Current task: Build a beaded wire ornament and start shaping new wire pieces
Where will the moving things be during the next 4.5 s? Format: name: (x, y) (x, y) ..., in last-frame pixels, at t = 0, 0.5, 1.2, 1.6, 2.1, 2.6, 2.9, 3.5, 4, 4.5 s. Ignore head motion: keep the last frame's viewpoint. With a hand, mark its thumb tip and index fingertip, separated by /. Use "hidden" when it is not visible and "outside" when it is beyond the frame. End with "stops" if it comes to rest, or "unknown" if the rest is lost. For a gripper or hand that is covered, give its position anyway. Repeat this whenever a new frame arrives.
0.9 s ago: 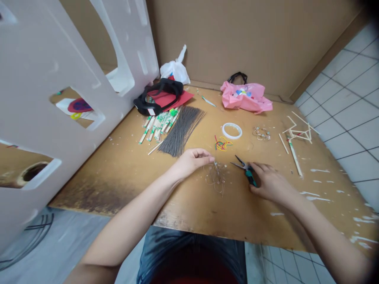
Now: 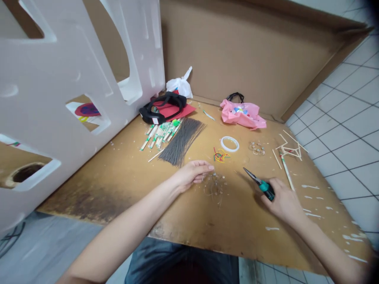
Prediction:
teal-handled needle-nose pliers: (264, 186) (249, 183) (247, 182) (248, 183) (252, 183) (255, 178) (242, 180) (238, 180) (241, 186) (249, 180)
right hand: (262, 193)/(261, 184) (253, 182)/(250, 173) (251, 182)/(249, 174) (251, 183)/(250, 174) (266, 189)/(255, 183) (263, 182)/(259, 172) (253, 178)/(247, 171) (249, 176)/(244, 170) (252, 191)/(244, 185) (249, 185)/(250, 176)

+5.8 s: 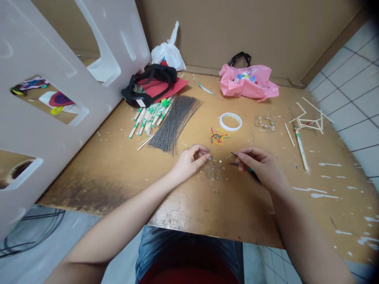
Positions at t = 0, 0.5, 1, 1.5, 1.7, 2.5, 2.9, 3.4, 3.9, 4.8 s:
beaded wire ornament: (213, 170) (214, 170) (214, 166) (217, 164) (217, 163) (213, 173) (213, 175) (216, 181) (213, 168) (218, 173)
left hand: (210, 156)/(209, 154) (211, 152)/(209, 157) (206, 149)/(203, 153) (206, 149)/(204, 153) (207, 150)/(206, 154) (212, 155)/(210, 160) (214, 158)/(212, 160) (221, 170)/(222, 169) (209, 152)/(208, 154) (214, 158)/(212, 160)
right hand: (237, 153)/(237, 158) (234, 156)/(234, 157) (237, 153)/(235, 157) (230, 159)/(229, 162) (231, 158)/(231, 161) (224, 167)/(218, 167) (227, 165)/(225, 168) (225, 165)/(222, 167) (219, 166)/(218, 166) (225, 164)/(223, 162)

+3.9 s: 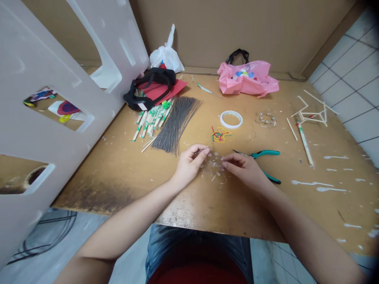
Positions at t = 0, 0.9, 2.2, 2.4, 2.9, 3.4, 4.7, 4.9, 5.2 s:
beaded wire ornament: (216, 166) (221, 170) (220, 177) (219, 172) (216, 168) (217, 167) (219, 164) (218, 164) (220, 170)
left hand: (211, 150)/(210, 152) (216, 156)/(214, 158) (216, 168)/(217, 170) (216, 162)/(214, 164) (213, 154)/(210, 157) (214, 157)/(212, 159) stops
right hand: (221, 164)/(220, 164) (227, 162)/(226, 160) (229, 170)/(221, 165) (229, 167)/(221, 167) (226, 166)/(221, 155) (224, 166)/(220, 156) (229, 162)/(225, 143) (226, 164)/(225, 143) (226, 161)/(225, 149)

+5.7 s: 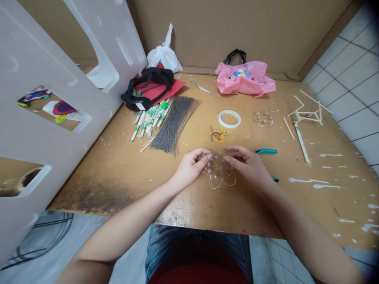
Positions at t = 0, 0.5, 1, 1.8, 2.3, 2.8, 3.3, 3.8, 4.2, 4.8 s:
beaded wire ornament: (220, 170) (221, 171) (220, 171) (215, 171) (215, 176) (216, 176) (214, 176) (214, 177) (217, 175) (214, 175)
right hand: (225, 158)/(223, 151) (227, 154)/(224, 150) (223, 161)/(219, 157) (223, 162)/(219, 158) (220, 164)/(219, 164) (221, 163)/(219, 163) (221, 161)/(220, 164) (219, 162)/(221, 161) (222, 163)/(221, 164) (220, 165)/(220, 168)

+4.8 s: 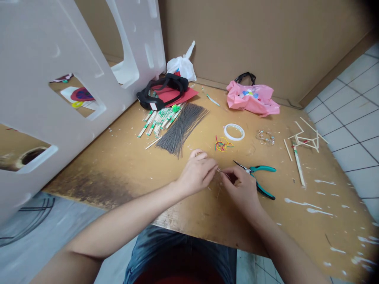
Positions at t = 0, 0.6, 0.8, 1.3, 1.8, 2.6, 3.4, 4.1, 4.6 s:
teal-handled needle-nose pliers: (254, 174) (254, 174) (254, 174) (254, 174) (254, 174) (254, 174) (254, 176) (253, 187) (253, 188)
left hand: (216, 166)/(215, 170) (217, 165)/(216, 169) (217, 166)/(216, 170) (218, 167)/(218, 171) (216, 157)/(215, 163) (215, 158)/(217, 164) (217, 162)/(218, 169) (219, 167)/(218, 174) (219, 172)/(218, 179)
right hand: (222, 173)/(221, 176) (224, 170)/(222, 167) (226, 173)/(225, 169) (226, 173)/(223, 170) (223, 172)/(221, 171) (235, 171)/(231, 167) (262, 183)/(258, 172) (266, 195)/(255, 179) (266, 194)/(257, 181)

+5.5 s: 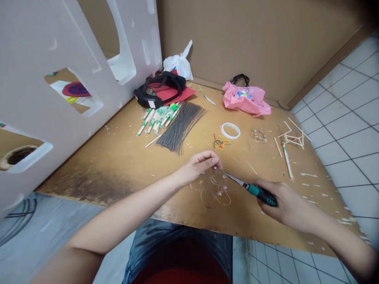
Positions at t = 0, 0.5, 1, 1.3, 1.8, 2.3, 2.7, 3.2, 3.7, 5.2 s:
teal-handled needle-nose pliers: (252, 189) (251, 186) (253, 187) (253, 188) (253, 189) (257, 186) (261, 185) (259, 184) (246, 179) (241, 179)
beaded wire ornament: (213, 186) (213, 186) (213, 187) (212, 188) (211, 191) (217, 180) (222, 175) (219, 176) (218, 174) (216, 172)
left hand: (220, 159)/(219, 166) (221, 160)/(220, 167) (222, 163)/(221, 170) (222, 166)/(221, 172) (223, 167)/(221, 173) (222, 162)/(222, 165) (221, 161)/(220, 159) (219, 160)/(216, 165) (217, 160)/(217, 166) (216, 159)/(215, 165)
right hand: (263, 199)/(251, 195) (266, 198)/(250, 191) (269, 198)/(251, 185) (272, 200)/(250, 188) (273, 200)/(250, 189) (273, 199)/(255, 189) (273, 198)/(260, 192) (267, 194)/(258, 181) (253, 189)/(252, 176) (247, 185)/(250, 174)

